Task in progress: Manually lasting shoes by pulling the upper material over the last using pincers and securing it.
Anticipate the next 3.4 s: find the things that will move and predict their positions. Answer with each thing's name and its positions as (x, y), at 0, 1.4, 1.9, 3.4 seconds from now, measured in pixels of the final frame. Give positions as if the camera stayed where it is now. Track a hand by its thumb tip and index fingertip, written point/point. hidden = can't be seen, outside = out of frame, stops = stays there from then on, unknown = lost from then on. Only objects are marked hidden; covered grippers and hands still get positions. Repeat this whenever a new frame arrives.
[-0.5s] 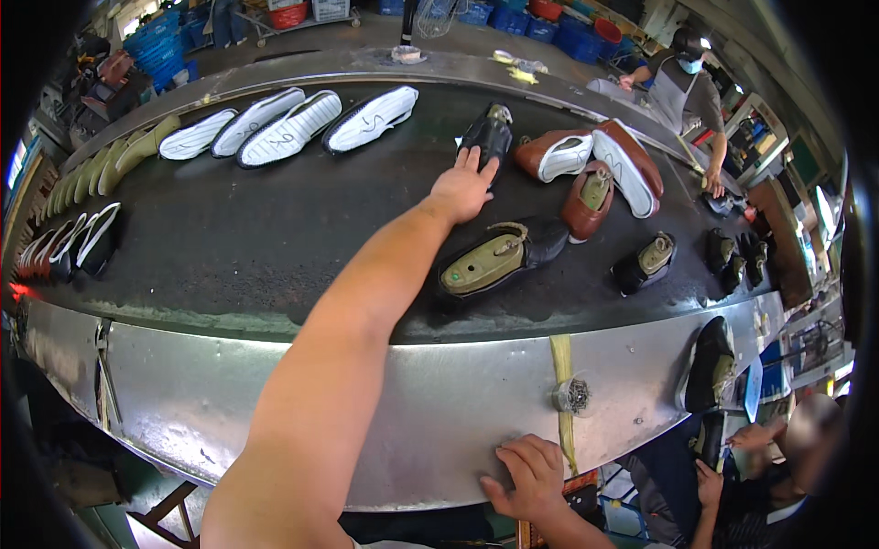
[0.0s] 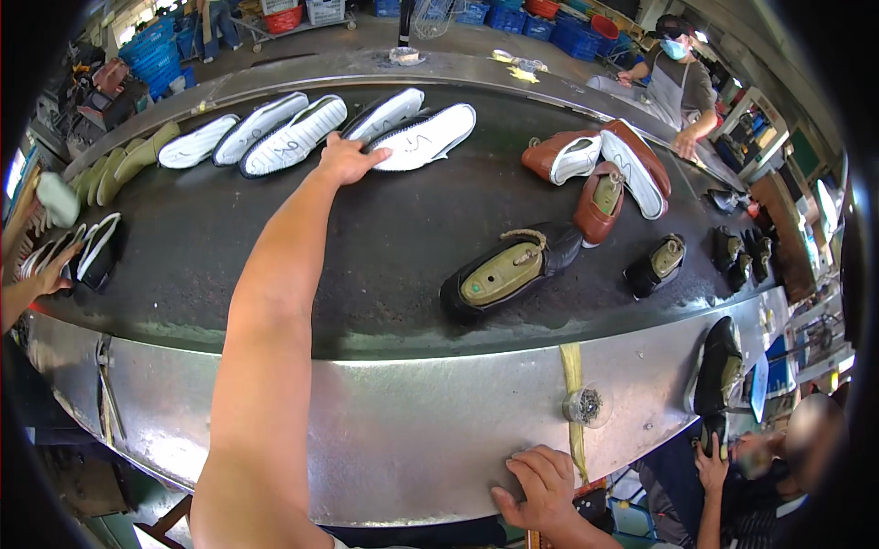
black shoe on last with white insole: (420, 139) outside outside outside
left hand: (378, 148)/(354, 147) outside/(273, 488) outside outside
right hand: (494, 490)/(509, 467) outside outside outside

